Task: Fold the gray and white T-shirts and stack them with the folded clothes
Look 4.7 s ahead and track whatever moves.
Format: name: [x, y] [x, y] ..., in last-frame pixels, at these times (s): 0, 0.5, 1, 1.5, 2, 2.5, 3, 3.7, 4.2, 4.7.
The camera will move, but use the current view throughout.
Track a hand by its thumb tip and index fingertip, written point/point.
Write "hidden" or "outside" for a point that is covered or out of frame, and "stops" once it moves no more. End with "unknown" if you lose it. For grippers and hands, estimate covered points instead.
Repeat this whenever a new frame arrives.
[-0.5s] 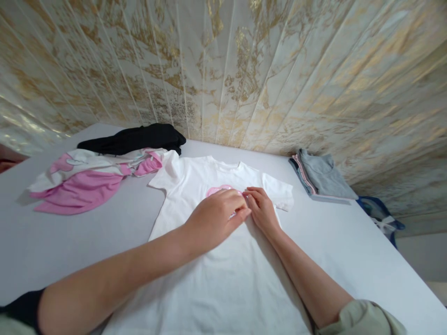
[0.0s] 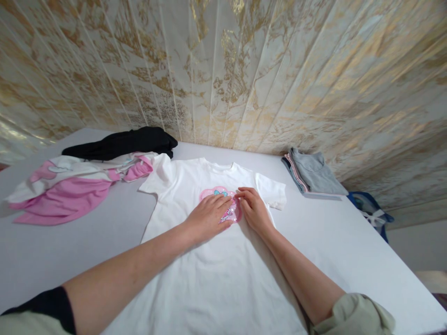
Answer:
left hand: [232, 221]/[234, 202] [231, 221]/[234, 203] [231, 221]/[235, 203] [228, 212]/[233, 208] [228, 194]/[229, 195] [225, 197]/[230, 194] [225, 197]/[232, 194] [223, 196]/[231, 199] [223, 206]/[237, 206] [215, 209]/[224, 205]

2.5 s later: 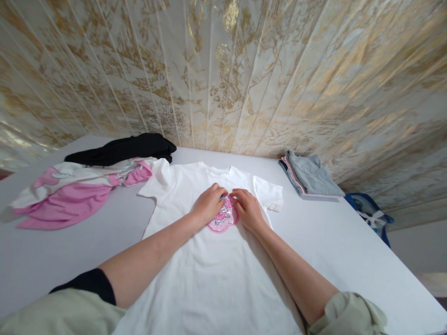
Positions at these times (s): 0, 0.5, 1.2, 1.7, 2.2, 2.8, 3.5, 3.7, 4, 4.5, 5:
left hand: [222, 200]/[227, 197] [222, 200]/[229, 197] [220, 199]/[228, 202] [221, 209]/[234, 209] [212, 211]/[221, 208] [214, 216]/[214, 198] [221, 253]/[224, 233] [220, 259]/[225, 236] [223, 238]/[222, 228] [216, 222]/[215, 200] [218, 228]/[215, 201]
right hand: [238, 202]/[229, 197] [240, 204]/[234, 202] [243, 204]/[234, 204] [243, 205]/[235, 207] [240, 204]/[230, 202] [226, 208]/[219, 200] [228, 206]/[220, 209] [227, 207]/[220, 209] [231, 204]/[223, 203] [226, 209]/[219, 205] [219, 227]/[218, 202]

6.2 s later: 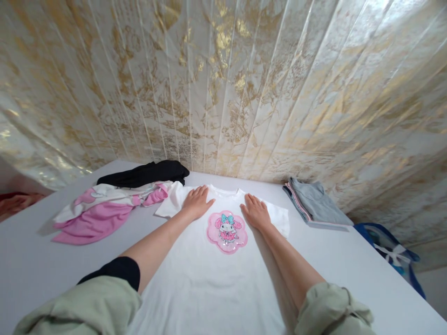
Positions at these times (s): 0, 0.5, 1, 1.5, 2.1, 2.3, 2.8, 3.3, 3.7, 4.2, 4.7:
white T-shirt with pink cartoon print: [221, 255] [221, 255] [221, 255] [225, 264] stops
left hand: [213, 200]/[208, 189] [190, 206]/[185, 195] [178, 203]/[176, 191] [165, 206]/[168, 201] [202, 203]/[197, 192] [200, 202]/[196, 192] [228, 230]/[223, 212] [228, 270]/[233, 243] [235, 268]/[232, 236] [232, 291]/[231, 249] outside
right hand: [244, 205]/[247, 196] [247, 206]/[249, 198] [261, 209]/[263, 201] [261, 209]/[263, 201] [265, 210]/[269, 202] [270, 209]/[276, 202] [245, 233]/[248, 217] [244, 275]/[239, 246] [237, 267]/[232, 240] [258, 261]/[252, 241] [278, 226]/[283, 225]

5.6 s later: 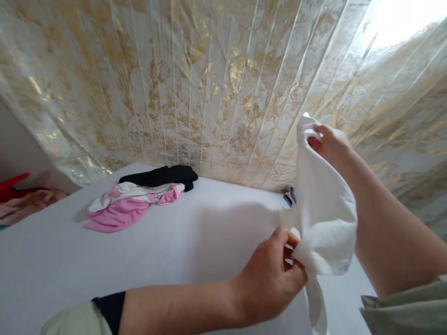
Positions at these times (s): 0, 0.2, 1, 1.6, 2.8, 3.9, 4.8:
white T-shirt with pink cartoon print: [323, 214] [279, 215] [231, 256] [219, 256] stops
left hand: [307, 271]/[300, 258] [282, 266]/[271, 255] [227, 243]/[222, 248] [219, 215]/[216, 217] [226, 214]/[225, 204] outside/[234, 319] [232, 236]/[231, 225]

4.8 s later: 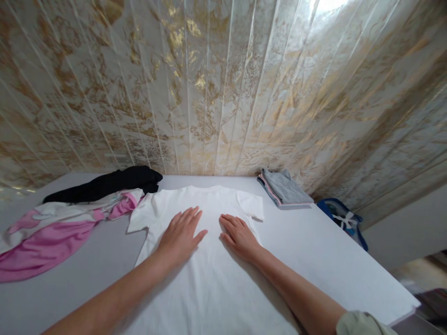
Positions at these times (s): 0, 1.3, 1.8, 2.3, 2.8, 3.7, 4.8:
white T-shirt with pink cartoon print: [205, 256] [205, 256] [205, 253] [204, 254] [201, 258] [201, 258] [201, 247]
left hand: [204, 236]/[203, 223] [199, 231]/[199, 216] [199, 231]/[199, 216] [198, 231]/[199, 216] [199, 231]/[200, 216] [200, 224]/[202, 214] [145, 197]/[146, 202]
right hand: [224, 233]/[220, 218] [253, 192]/[250, 186] [239, 206]/[243, 197] [233, 200]/[236, 193] [225, 200]/[232, 192] [218, 205]/[224, 195] [162, 221]/[166, 205]

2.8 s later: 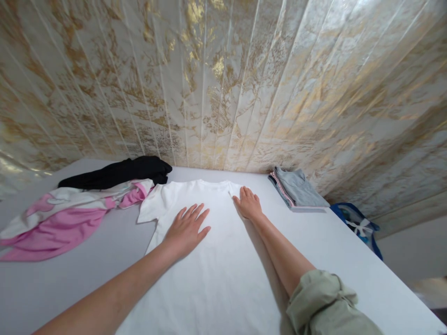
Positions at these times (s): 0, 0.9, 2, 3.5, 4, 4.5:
white T-shirt with pink cartoon print: [208, 253] [208, 253] [209, 245] stops
left hand: [209, 227]/[209, 212] [210, 220]/[212, 210] [156, 188]/[157, 193] [191, 203]/[190, 191] [197, 198]/[195, 187] [182, 192]/[177, 191]
right hand: [235, 197]/[242, 188] [228, 202]/[234, 192] [172, 214]/[176, 198] [197, 202]/[198, 192] [230, 192]/[233, 184] [258, 197]/[261, 191]

